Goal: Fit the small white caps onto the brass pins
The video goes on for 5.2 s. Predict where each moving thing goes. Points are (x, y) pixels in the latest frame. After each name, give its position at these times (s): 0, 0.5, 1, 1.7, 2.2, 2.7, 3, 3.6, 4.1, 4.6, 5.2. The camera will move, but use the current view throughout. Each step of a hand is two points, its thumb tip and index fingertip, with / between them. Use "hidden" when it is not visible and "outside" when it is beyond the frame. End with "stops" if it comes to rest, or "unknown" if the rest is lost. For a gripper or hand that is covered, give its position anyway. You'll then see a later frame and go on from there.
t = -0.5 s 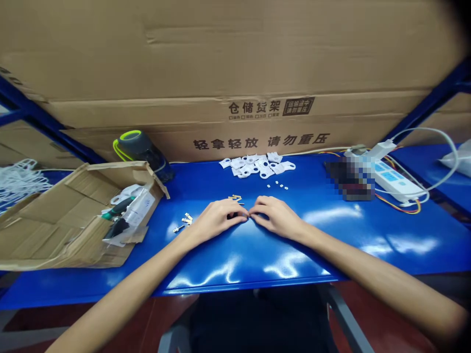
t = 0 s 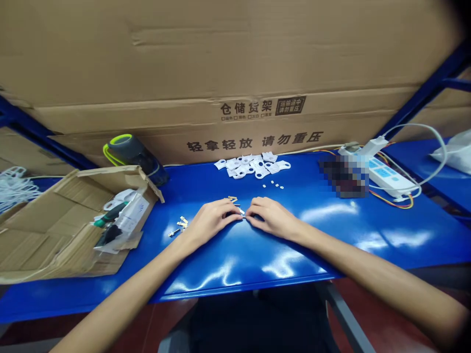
brass pin: (244, 217) (243, 218) (229, 205) hidden hidden hidden hidden hidden hidden hidden hidden
brass pin: (241, 211) (241, 211) (241, 211) (236, 200) (244, 214) (243, 213) (234, 206) (226, 203) hidden hidden hidden
brass pin: hidden hidden hidden hidden hidden hidden hidden (200, 233) (245, 221) stops
left hand: (242, 217)/(242, 216) (242, 219)/(243, 221) (227, 208)/(226, 209) (235, 202)/(237, 199) (242, 215)/(245, 214) (242, 214)/(244, 215) (232, 208)/(233, 209) (201, 237)/(200, 231) (245, 222)/(246, 222) stops
right hand: (248, 218)/(247, 220) (244, 223)/(244, 220) (270, 194)/(269, 194) (248, 215)/(246, 215) (246, 216)/(244, 217) (245, 214)/(242, 214) (261, 200)/(257, 201) (260, 198)/(252, 193) (245, 220)/(244, 220) (245, 221)/(244, 218) (244, 226)/(245, 223)

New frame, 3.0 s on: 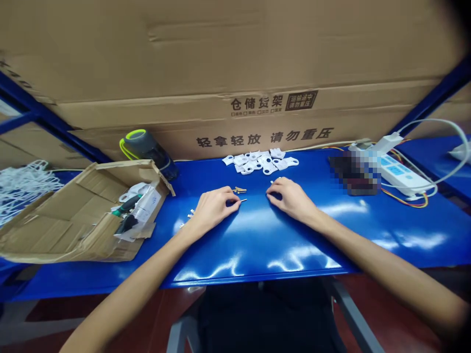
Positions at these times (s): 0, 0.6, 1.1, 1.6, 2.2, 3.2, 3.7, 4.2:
brass pin: hidden (210, 225) (253, 215) (252, 212) (252, 216) (238, 198) hidden hidden
brass pin: hidden hidden hidden hidden hidden (219, 217) (249, 212) (242, 198)
left hand: (240, 202)/(241, 203) (211, 229)/(209, 223) (254, 216)/(254, 216) (251, 212)/(251, 215) (252, 215)/(251, 216) (220, 218)/(215, 220) (250, 213)/(249, 213) (240, 199)/(239, 198)
right hand: (269, 196)/(265, 196) (268, 193)/(261, 188) (253, 214)/(252, 214) (253, 215)/(252, 213) (252, 219)/(253, 217) (263, 201)/(257, 194) (251, 215)/(250, 215) (277, 189)/(271, 186)

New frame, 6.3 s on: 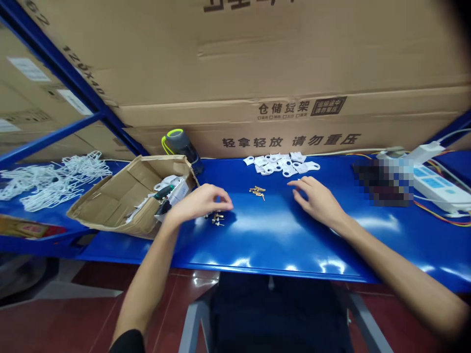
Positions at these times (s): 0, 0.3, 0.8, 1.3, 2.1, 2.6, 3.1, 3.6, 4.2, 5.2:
brass pin: hidden (221, 226) (251, 212) (273, 211) (272, 213) (261, 202) (260, 196) hidden hidden hidden
brass pin: hidden hidden hidden hidden hidden hidden hidden (245, 220) (284, 203) (255, 197)
left hand: (237, 208)/(233, 209) (220, 226)/(219, 227) (252, 213)/(249, 213) (273, 214)/(271, 214) (271, 212)/(272, 213) (258, 203)/(260, 206) (234, 195)/(233, 196) (244, 217)/(244, 220) (282, 204)/(282, 205) (248, 197)/(248, 196)
right hand: (295, 191)/(287, 185) (291, 194)/(284, 189) (282, 204)/(274, 200) (275, 213)/(272, 212) (272, 214)/(275, 215) (291, 196)/(290, 197) (275, 210)/(265, 205) (275, 212)/(267, 206) (286, 203)/(282, 204) (299, 189)/(291, 184)

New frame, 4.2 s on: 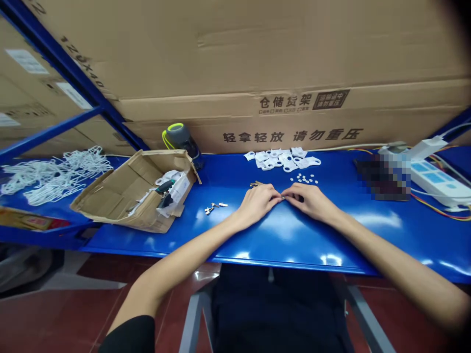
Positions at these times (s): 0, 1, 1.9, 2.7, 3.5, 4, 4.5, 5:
brass pin: (283, 198) (255, 192) hidden hidden hidden hidden hidden hidden
brass pin: hidden hidden (271, 205) (255, 191) hidden hidden hidden hidden
brass pin: hidden hidden hidden hidden (278, 203) (275, 203) (259, 192) hidden
left hand: (281, 199)/(281, 200) (248, 192)/(248, 191) (268, 202)/(268, 205) (247, 192)/(247, 191) (278, 204)/(276, 201) (274, 203)/(275, 204) (259, 195)/(260, 193) (218, 205)/(218, 205)
right hand: (286, 197)/(281, 199) (299, 184)/(290, 179) (282, 198)/(275, 189) (302, 182)/(296, 180) (278, 204)/(279, 207) (276, 207)/(274, 204) (307, 182)/(300, 179) (292, 191)/(284, 187)

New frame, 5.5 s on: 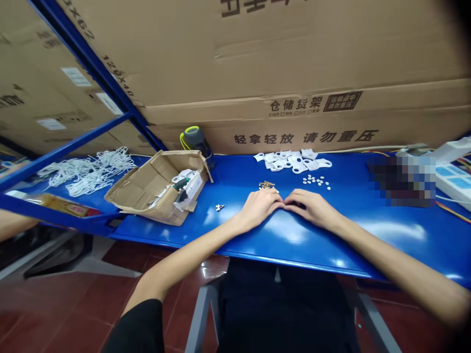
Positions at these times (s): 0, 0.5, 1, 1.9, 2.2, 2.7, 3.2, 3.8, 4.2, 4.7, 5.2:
brass pin: (284, 205) (274, 197) (267, 193) hidden hidden hidden hidden hidden hidden hidden hidden
brass pin: hidden hidden hidden (284, 204) (283, 204) (279, 202) (270, 198) hidden hidden hidden hidden
brass pin: hidden hidden hidden hidden hidden hidden hidden (279, 208) (272, 199) (270, 196) hidden
left hand: (284, 204)/(281, 206) (272, 197)/(272, 197) (234, 202)/(232, 198) (287, 209)/(284, 206) (283, 205)/(284, 206) (277, 202)/(276, 202) (269, 198)/(270, 199) (280, 208)/(280, 210) (269, 200)/(270, 202) (281, 217)/(275, 224) (281, 218)/(272, 224)
right hand: (286, 209)/(282, 208) (306, 191)/(302, 189) (306, 189)/(296, 181) (286, 204)/(284, 206) (286, 205)/(283, 205) (289, 202)/(283, 198) (284, 206)/(280, 206) (281, 209)/(279, 211) (302, 193)/(298, 195) (287, 213)/(286, 217) (287, 216)/(281, 214)

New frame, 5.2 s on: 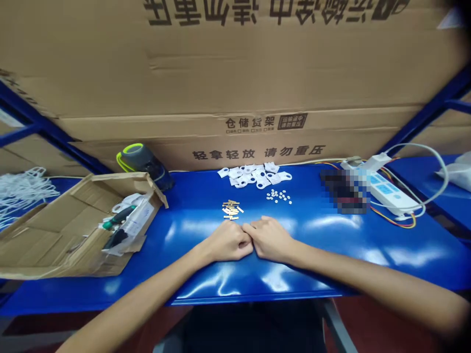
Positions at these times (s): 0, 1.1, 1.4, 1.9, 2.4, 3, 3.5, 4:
pile of brass pins: (232, 209) (231, 205) (221, 201) (213, 202) stops
left hand: (247, 243)/(238, 252) (241, 211)/(244, 208) (226, 197)/(227, 199) (205, 197)/(209, 196) (214, 211)/(216, 209) (228, 216)/(230, 215) (211, 213)/(217, 220) (233, 239)/(229, 245)
right hand: (254, 238)/(248, 237) (261, 206)/(278, 214) (269, 215)/(282, 214) (251, 223)/(261, 241) (259, 215)/(255, 228) (276, 224)/(278, 228) (260, 220)/(253, 225) (271, 222)/(270, 222)

